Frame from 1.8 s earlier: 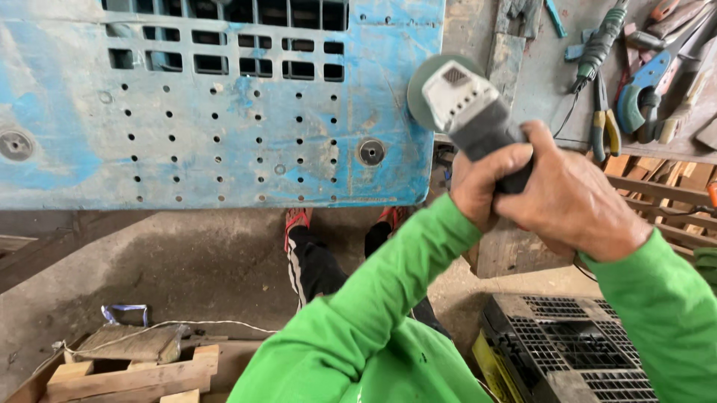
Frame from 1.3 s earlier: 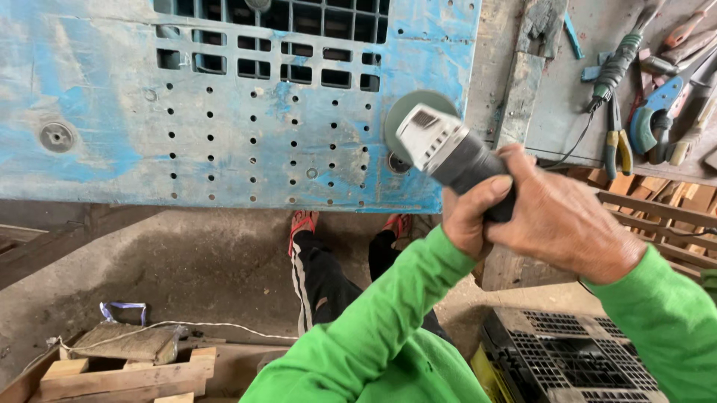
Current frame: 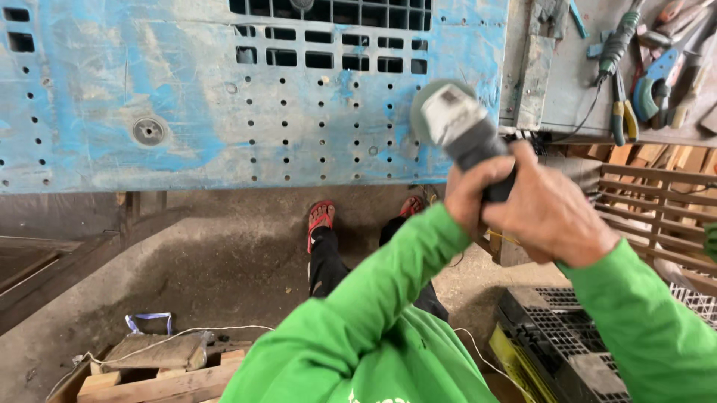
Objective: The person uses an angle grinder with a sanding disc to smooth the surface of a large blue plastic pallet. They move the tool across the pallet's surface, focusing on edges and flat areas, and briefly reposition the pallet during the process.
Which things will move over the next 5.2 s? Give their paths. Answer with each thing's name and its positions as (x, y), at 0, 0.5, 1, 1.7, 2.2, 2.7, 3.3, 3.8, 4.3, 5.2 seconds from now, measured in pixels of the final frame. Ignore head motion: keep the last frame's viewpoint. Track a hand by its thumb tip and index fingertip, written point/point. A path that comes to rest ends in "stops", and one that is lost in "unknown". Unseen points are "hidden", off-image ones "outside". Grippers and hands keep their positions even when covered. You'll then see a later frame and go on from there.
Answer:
angle grinder with green sanding disc: (468, 137) (470, 217) (453, 201) (406, 135) (416, 103) (406, 85) (404, 56) (354, 51) (275, 45) (447, 68)
left hand: (502, 169)/(508, 162) (504, 249)/(507, 243) (491, 212)/(484, 190) (436, 149)/(446, 145) (436, 128)/(445, 123) (438, 100)/(449, 96) (431, 73)/(442, 72) (375, 69)/(396, 66) (300, 55)/(329, 53) (470, 90)/(478, 94)
right hand: (488, 205)/(515, 167) (478, 282)/(502, 251) (465, 263)/(485, 209) (435, 201)/(458, 150) (412, 167)/(452, 124) (411, 136)/(445, 106) (403, 107)/(442, 70) (364, 107)/(398, 72) (304, 104)/(334, 60) (447, 131)/(484, 108)

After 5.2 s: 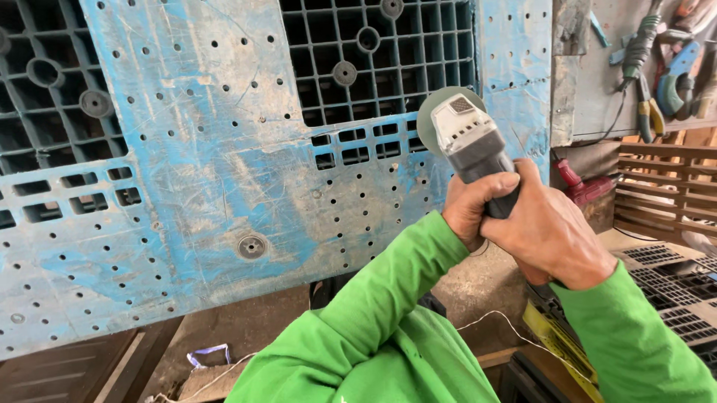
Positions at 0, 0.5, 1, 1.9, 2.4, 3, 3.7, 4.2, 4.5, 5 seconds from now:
angle grinder with green sanding disc: (475, 150) (515, 149) (355, 244) (371, 219) (366, 249) (337, 276) (315, 202) (254, 207) (239, 206) (206, 203)
left hand: (512, 182)/(516, 173) (545, 183)/(548, 177) (401, 266)/(415, 234) (409, 249)/(422, 231) (400, 292)/(409, 272) (362, 296)/(367, 266) (348, 237)/(360, 214) (284, 224)/(308, 193) (268, 224)/(288, 193) (241, 210)/(254, 176)
right hand: (493, 223)/(523, 183) (507, 219)/(544, 184) (403, 295)/(414, 239) (414, 282)/(433, 239) (398, 319)/(418, 254) (370, 333)/(382, 250) (349, 274)/(373, 218) (320, 260)/(327, 200) (291, 262)/(298, 198) (271, 250)/(276, 190)

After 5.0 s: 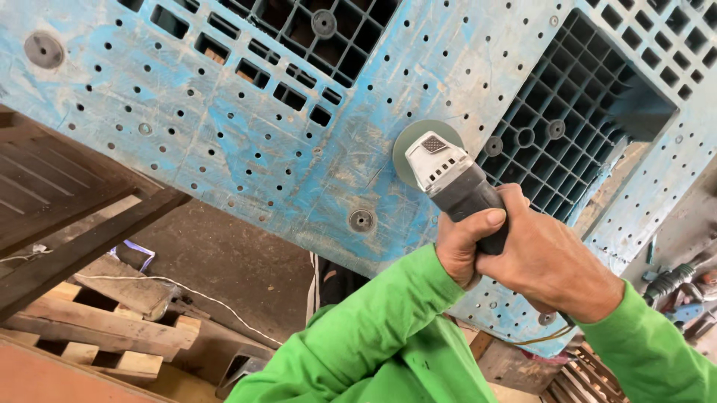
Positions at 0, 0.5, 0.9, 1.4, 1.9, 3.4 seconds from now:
angle grinder with green sanding disc: (457, 185) (458, 218) (453, 200) (442, 153) (396, 162) (165, 145)
left hand: (506, 215)/(514, 196) (513, 241)/(524, 202) (503, 224)/(512, 189) (481, 201)/(486, 185) (445, 193)/(452, 178) (197, 159)/(227, 148)
right hand: (486, 253)/(514, 215) (488, 271)/(505, 210) (483, 253)/(500, 196) (469, 234)/(496, 187) (443, 245)/(464, 199) (226, 220)/(247, 160)

